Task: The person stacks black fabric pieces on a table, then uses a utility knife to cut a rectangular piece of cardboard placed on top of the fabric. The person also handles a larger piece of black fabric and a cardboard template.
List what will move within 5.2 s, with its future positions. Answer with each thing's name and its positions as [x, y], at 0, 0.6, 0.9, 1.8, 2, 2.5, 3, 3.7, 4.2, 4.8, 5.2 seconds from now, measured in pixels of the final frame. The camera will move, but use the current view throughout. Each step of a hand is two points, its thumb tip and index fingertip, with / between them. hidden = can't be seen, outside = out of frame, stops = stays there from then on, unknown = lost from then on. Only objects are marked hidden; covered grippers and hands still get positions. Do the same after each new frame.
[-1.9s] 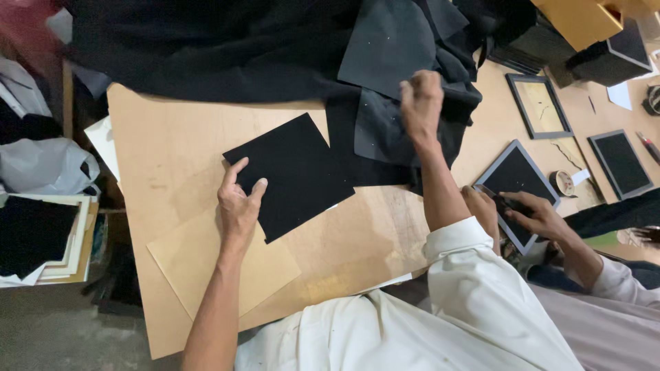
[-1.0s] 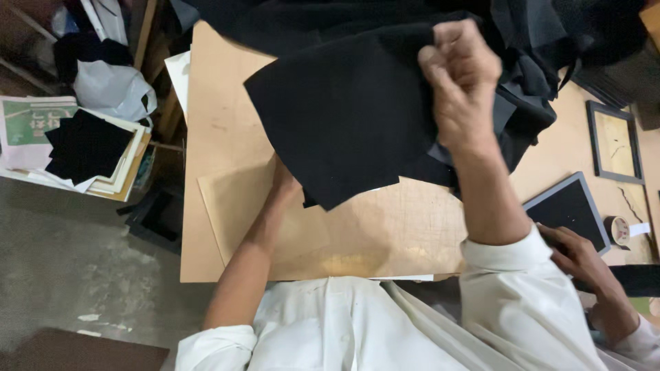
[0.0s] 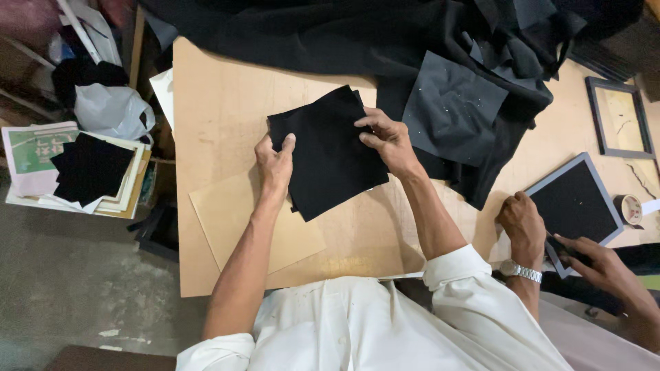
black fabric square: [452, 108] [452, 108] [452, 108] [467, 121] [418, 183] [332, 148] [333, 148] [333, 148] [333, 148] [333, 148] hidden
black fabric square: hidden hidden hidden hidden hidden hidden hidden outside outside [417, 41] [333, 138]
left hand: [292, 134]/[290, 129] [300, 138]/[297, 131] [305, 139]/[279, 108] [300, 149]/[294, 128] [299, 148]/[293, 126] [287, 131]/[288, 126] [296, 143]/[282, 149] [300, 147]/[299, 126] [300, 152]/[296, 124] [297, 147]/[294, 119] [292, 142]/[287, 123]
right hand: [362, 138]/[358, 126] [371, 131]/[379, 118] [442, 139]/[450, 114] [506, 115]/[505, 108] [478, 113]/[468, 110] [329, 98]/[322, 96] [405, 49]/[418, 31] outside outside [470, 19]/outside [341, 183]/[312, 177]

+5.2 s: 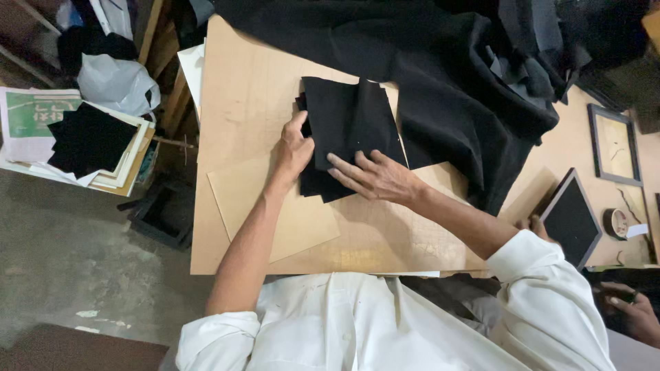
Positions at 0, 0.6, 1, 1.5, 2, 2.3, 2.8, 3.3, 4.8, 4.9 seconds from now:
black fabric square: [350, 132] [341, 139] [339, 149] [339, 149] [339, 149] [339, 149] hidden hidden hidden hidden
black fabric square: hidden hidden outside outside [445, 47] [388, 100] [360, 125] [357, 122] [358, 139] [356, 136]
left hand: [314, 130]/[309, 112] [322, 130]/[308, 112] [324, 133]/[304, 86] [324, 130]/[321, 105] [322, 130]/[317, 104] [320, 134]/[314, 108] [313, 117]/[304, 124] [317, 114]/[304, 117] [323, 163]/[306, 141] [341, 157]/[330, 134]
right hand: [360, 175]/[332, 166] [397, 168]/[388, 145] [495, 81]/[503, 56] outside [473, 14]/[485, 25] [346, 113]/[358, 120] [326, 159]/[324, 147] [413, 136]/[427, 120] [390, 148]/[415, 120] [394, 151]/[421, 125]

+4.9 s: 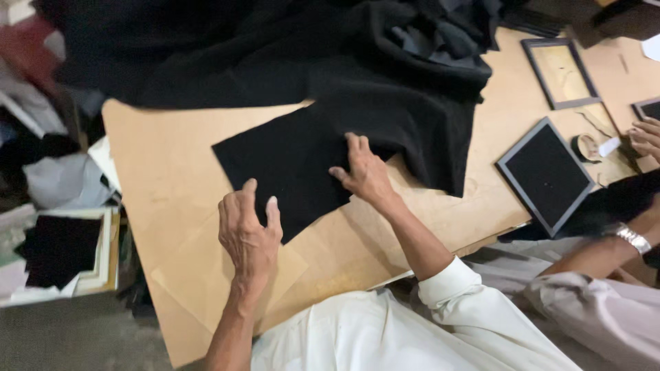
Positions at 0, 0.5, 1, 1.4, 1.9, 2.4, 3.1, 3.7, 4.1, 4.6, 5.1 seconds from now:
black fabric square: hidden outside outside [429, 96] [309, 188] [291, 165] [291, 165] [291, 165] [291, 165] hidden hidden
black fabric square: hidden hidden hidden hidden hidden hidden outside [374, 156] [355, 189] [332, 190] [299, 172]
left hand: [274, 202]/[255, 185] [293, 197]/[275, 187] [303, 174]/[279, 150] [394, 144]/[342, 37] [261, 167]/[245, 161] [256, 167]/[205, 144] [304, 166]/[293, 150] [351, 131]/[342, 120] [325, 155]/[329, 150] [325, 127]/[324, 127] [292, 120]/[287, 99]
right hand: [333, 170]/[349, 136] outside outside [478, 58]/[484, 46] [311, 128]/[311, 121] [313, 100]/[321, 71] outside [400, 137]/[406, 136] [388, 177]/[400, 174] [359, 190]/[358, 138] [327, 173]/[334, 163]

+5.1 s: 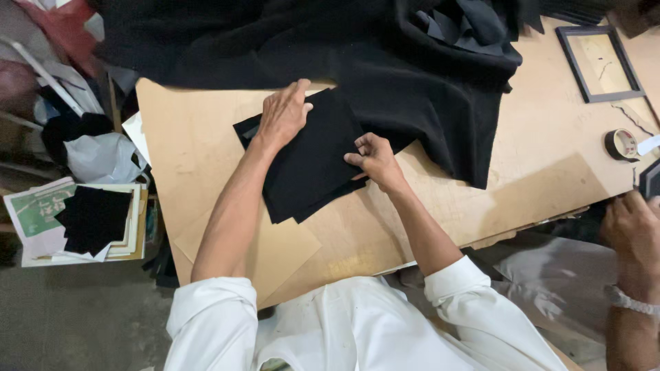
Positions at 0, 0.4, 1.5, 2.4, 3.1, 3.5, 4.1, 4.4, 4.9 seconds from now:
black fabric square: [315, 153] [301, 155] [301, 155] [301, 155] [301, 155] [301, 155] [301, 155] [294, 168] [292, 158]
black fabric square: hidden hidden [442, 125] [416, 155] [342, 209] [327, 210] [330, 224] [340, 243] [333, 230]
left hand: [311, 102]/[306, 79] [316, 130]/[309, 123] [408, 186]/[386, 174] [391, 152]/[383, 143] [289, 183]/[281, 178] [291, 209]/[288, 200] [289, 203]/[276, 200] [292, 216]/[282, 212] [293, 213]/[283, 207]
right hand: [343, 156]/[351, 147] [466, 36]/[477, 29] [456, 90]/[473, 112] [487, 129]/[494, 139] [389, 169]/[394, 131] [370, 184]/[361, 159] [378, 247]/[362, 236] [355, 196]/[340, 181] [324, 156]/[322, 151]

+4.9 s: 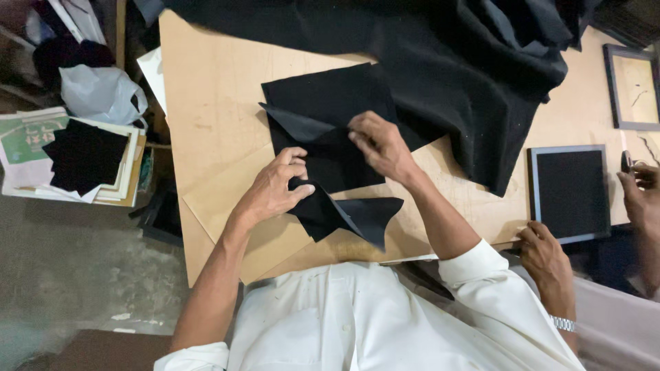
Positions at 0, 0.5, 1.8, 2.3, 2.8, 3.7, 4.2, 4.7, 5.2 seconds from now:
black fabric square: [322, 134] [336, 113] hidden hidden hidden hidden hidden hidden hidden
black fabric square: [345, 214] [345, 185] [342, 137] [342, 137] [342, 137] hidden hidden hidden hidden
black fabric square: hidden hidden hidden outside outside [360, 129] [333, 133] [342, 134] [331, 134]
left hand: [311, 191]/[301, 183] [318, 154]/[313, 139] [370, 126]/[368, 99] [370, 127]/[364, 96] [365, 129]/[363, 102] [329, 109]/[316, 52] [301, 105]/[295, 64] [298, 101]/[300, 65] [330, 106]/[338, 85]
right hand: [354, 137]/[352, 132] [384, 84]/[394, 72] [492, 25]/[511, 18] outside unknown

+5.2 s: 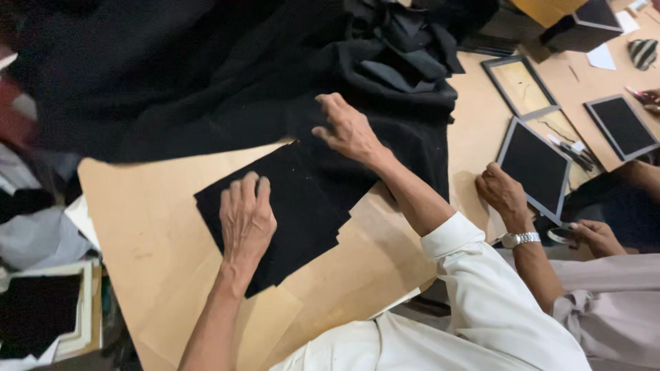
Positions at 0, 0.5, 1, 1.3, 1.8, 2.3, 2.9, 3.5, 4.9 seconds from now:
black fabric square: hidden [394, 4] [421, 54] [374, 184] [333, 245] [278, 208] stops
left hand: [259, 196]/[260, 177] [280, 203]/[278, 174] [288, 204]/[276, 171] [353, 223]/[288, 174] [352, 303]/[272, 242] [230, 216]/[214, 206] [282, 221]/[274, 202] [281, 223]/[272, 206] [282, 224]/[270, 206]
right hand: [324, 130]/[324, 101] [365, 26]/[379, 3] [451, 9]/outside [396, 151]/[379, 125] [344, 185]/[335, 173] [290, 158]/[293, 147] [400, 64]/[417, 63] [407, 52]/[430, 43] [383, 54]/[398, 31]

